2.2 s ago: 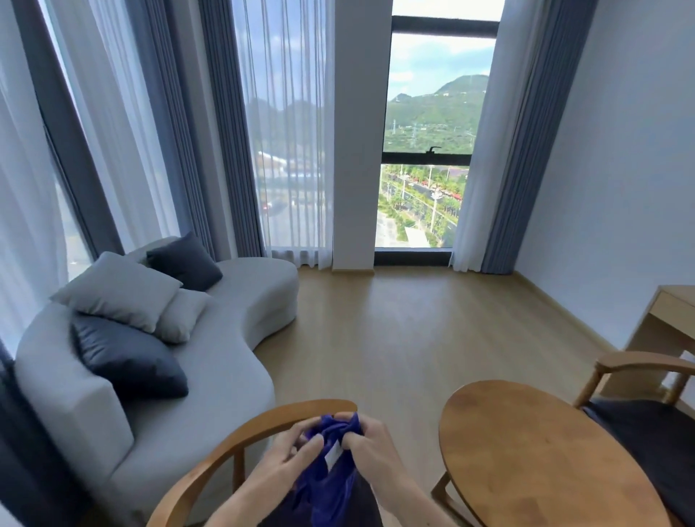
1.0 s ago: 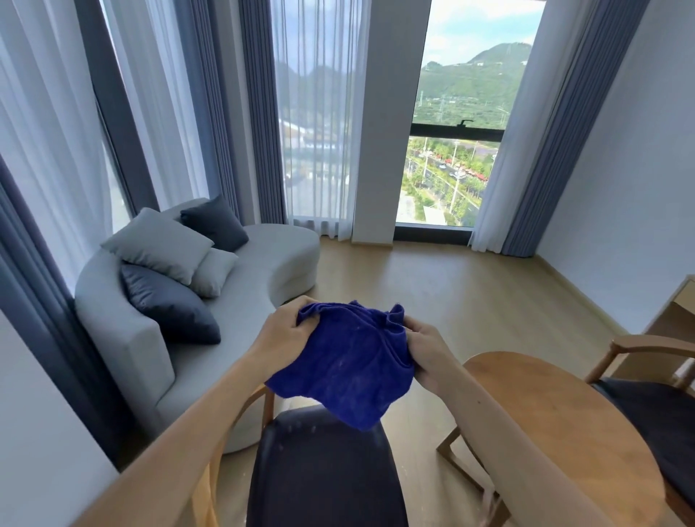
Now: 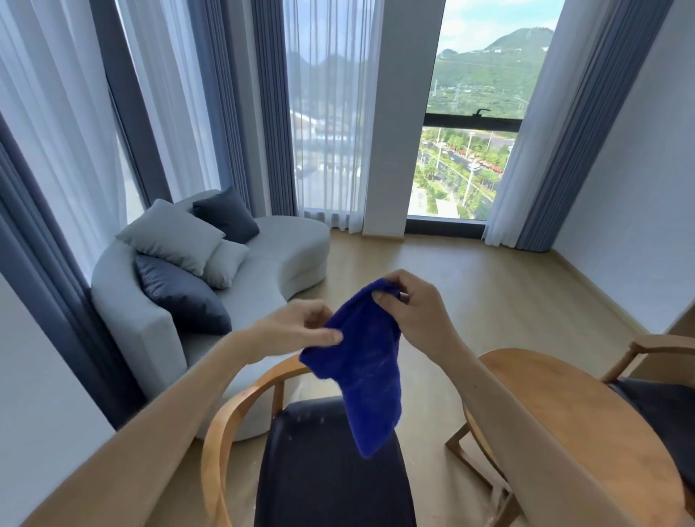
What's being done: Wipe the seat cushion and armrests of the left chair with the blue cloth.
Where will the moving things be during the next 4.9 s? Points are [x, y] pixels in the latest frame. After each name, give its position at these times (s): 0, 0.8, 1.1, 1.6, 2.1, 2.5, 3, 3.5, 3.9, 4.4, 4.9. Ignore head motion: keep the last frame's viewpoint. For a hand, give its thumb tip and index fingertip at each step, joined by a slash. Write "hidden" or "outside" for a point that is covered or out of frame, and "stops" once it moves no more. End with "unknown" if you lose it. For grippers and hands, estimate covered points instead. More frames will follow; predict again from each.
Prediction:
blue cloth: [364, 359] [357, 355] [369, 356] [353, 363] [370, 392] [360, 368] [343, 362] [356, 372] [358, 377] [341, 382] [318, 379]
left hand: [343, 334]/[344, 330] [317, 291]/[322, 297] [305, 305]/[319, 304] [308, 292]/[313, 295] [371, 292]/[371, 296] [361, 278]/[368, 282] [319, 272]/[324, 284] [302, 268]/[325, 280] [343, 278]/[353, 277] [306, 255]/[348, 259] [279, 237]/[324, 263]
right hand: [378, 288]/[372, 285] [413, 274]/[400, 276] [417, 259]/[408, 257] [388, 264]/[388, 265] [375, 265]/[382, 269] [375, 282]/[378, 271] [404, 301]/[387, 309] [372, 292]/[351, 300] [370, 281]/[361, 285] [364, 384]/[359, 376] [398, 396]/[386, 403]

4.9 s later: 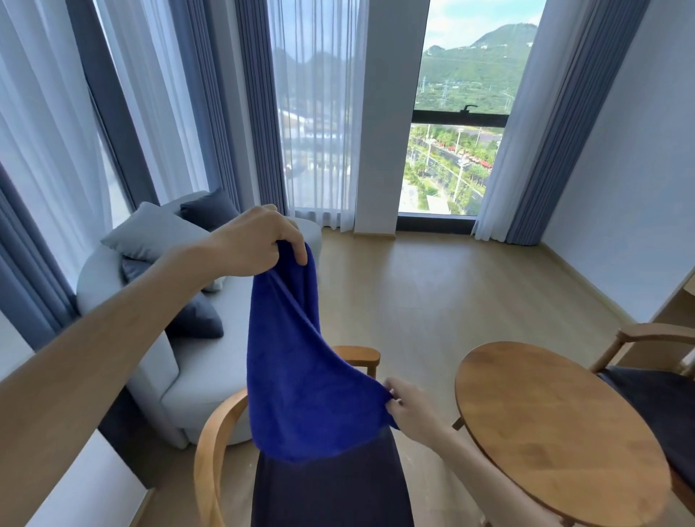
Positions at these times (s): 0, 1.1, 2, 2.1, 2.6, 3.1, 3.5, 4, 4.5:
blue cloth: [306, 380] [315, 389] [332, 373] [332, 365] [316, 362] [314, 376] [329, 357] [340, 378] [333, 343]
left hand: [262, 239]/[308, 264] [275, 272]/[299, 301] [295, 285]/[325, 283] [281, 276]/[311, 269] [299, 284]/[332, 281] [273, 275]/[312, 277] [220, 281]/[242, 294] [219, 290]/[239, 299] [224, 285]/[253, 283]
right hand: [389, 394]/[377, 402] [347, 348]/[331, 357] [367, 324]/[352, 331] [380, 331]/[367, 341] [341, 318]/[327, 321] [367, 362]/[358, 373] [403, 331]/[393, 344] [426, 322]/[415, 335] [434, 297]/[421, 308]

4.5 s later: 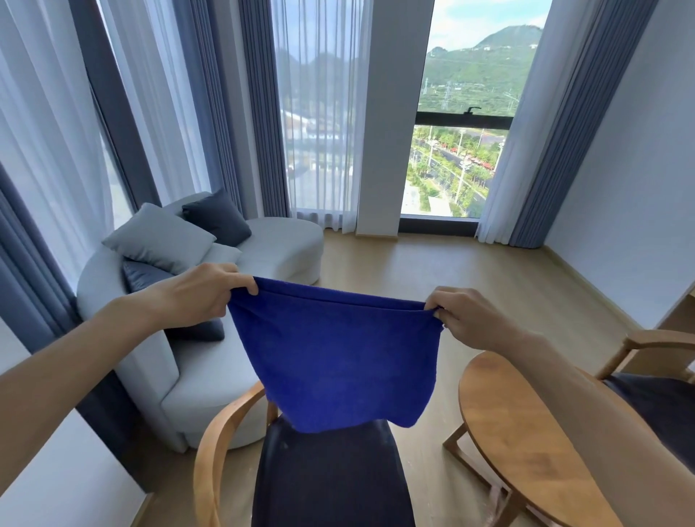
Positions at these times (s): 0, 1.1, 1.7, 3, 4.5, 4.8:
blue cloth: [337, 353] [342, 381] [330, 372] [309, 400] [309, 401] [304, 368]
left hand: [225, 293]/[255, 291] [243, 320]/[215, 316] [229, 287]/[207, 292] [238, 278]/[226, 289] [272, 302]/[261, 298] [237, 264]/[218, 262]
right hand: [441, 307]/[427, 317] [459, 310]/[445, 325] [447, 337]/[439, 350] [408, 382]/[401, 394] [361, 400]/[346, 410] [391, 393]/[376, 402]

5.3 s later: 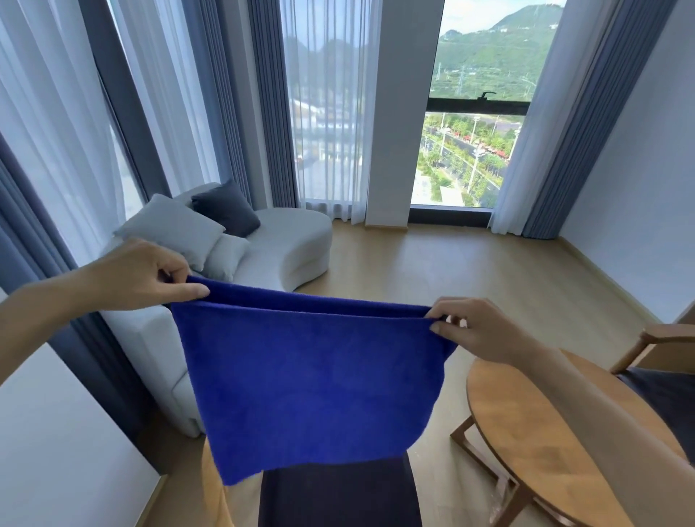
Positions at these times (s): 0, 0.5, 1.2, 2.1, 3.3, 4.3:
blue cloth: [313, 378] [335, 356] [326, 362] [325, 381] [331, 439] [369, 402]
left hand: [201, 295]/[167, 298] [198, 299]/[194, 303] [178, 293]/[195, 291] [188, 315]/[160, 315] [336, 333]/[334, 343] [336, 367]/[334, 365]
right hand: [435, 322]/[422, 329] [442, 306]/[446, 311] [454, 311]/[459, 320] [473, 304]/[461, 304] [342, 324]/[338, 338] [394, 314]/[379, 309]

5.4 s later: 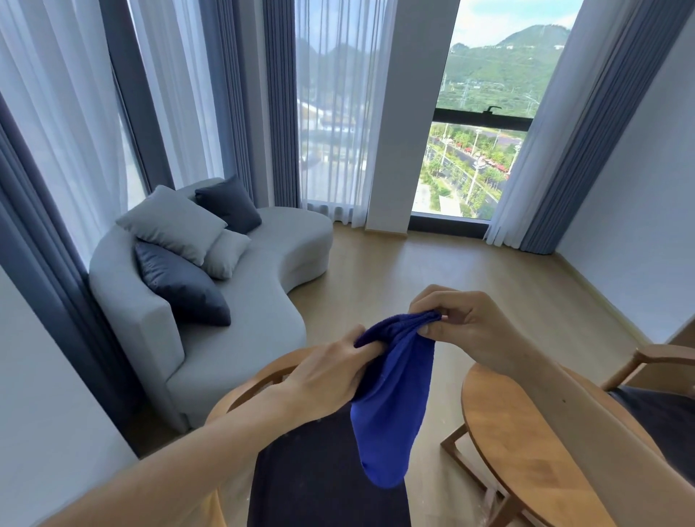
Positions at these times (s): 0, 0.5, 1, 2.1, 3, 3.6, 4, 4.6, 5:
blue cloth: [391, 397] [382, 405] [376, 410] [373, 411] [374, 426] [372, 423] [379, 432] [350, 418] [352, 379]
left hand: [370, 356]/[386, 348] [348, 393]/[362, 377] [332, 389]/[342, 397] [328, 388]/[319, 390] [333, 409]/[315, 405] [323, 393]/[312, 397] [326, 390]/[335, 395] [313, 347]/[282, 351] [311, 314]/[320, 293]
right hand: [419, 327]/[407, 320] [418, 335]/[405, 333] [413, 337]/[397, 337] [419, 339]/[404, 341] [423, 353]/[409, 354] [427, 353]/[412, 356] [429, 353]/[415, 355] [424, 340]/[412, 341] [426, 322]/[414, 323]

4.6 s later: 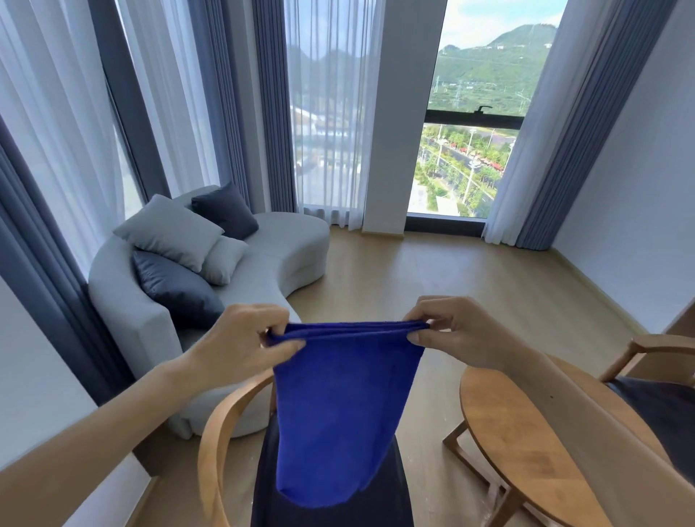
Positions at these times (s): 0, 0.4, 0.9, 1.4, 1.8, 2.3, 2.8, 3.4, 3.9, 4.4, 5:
blue cloth: [341, 404] [342, 368] [343, 379] [335, 389] [365, 409] [360, 378] [346, 388] [328, 425] [337, 383] [343, 380] [345, 387]
left hand: [304, 339]/[274, 343] [301, 307]/[309, 287] [338, 291]/[345, 297] [370, 310]/[381, 306] [356, 360]/[365, 330] [319, 360]/[328, 366] [302, 354]/[302, 369] [316, 368]/[316, 386] [307, 364]/[296, 365] [309, 342]/[299, 324] [331, 333]/[320, 341]
right hand: [410, 329]/[399, 330] [412, 312]/[401, 313] [431, 315]/[406, 314] [350, 337]/[345, 276] [367, 310]/[364, 305] [420, 305]/[408, 296] [415, 361]/[402, 366] [389, 405]/[379, 404] [399, 365]/[385, 366] [403, 340]/[383, 326] [368, 335]/[374, 340]

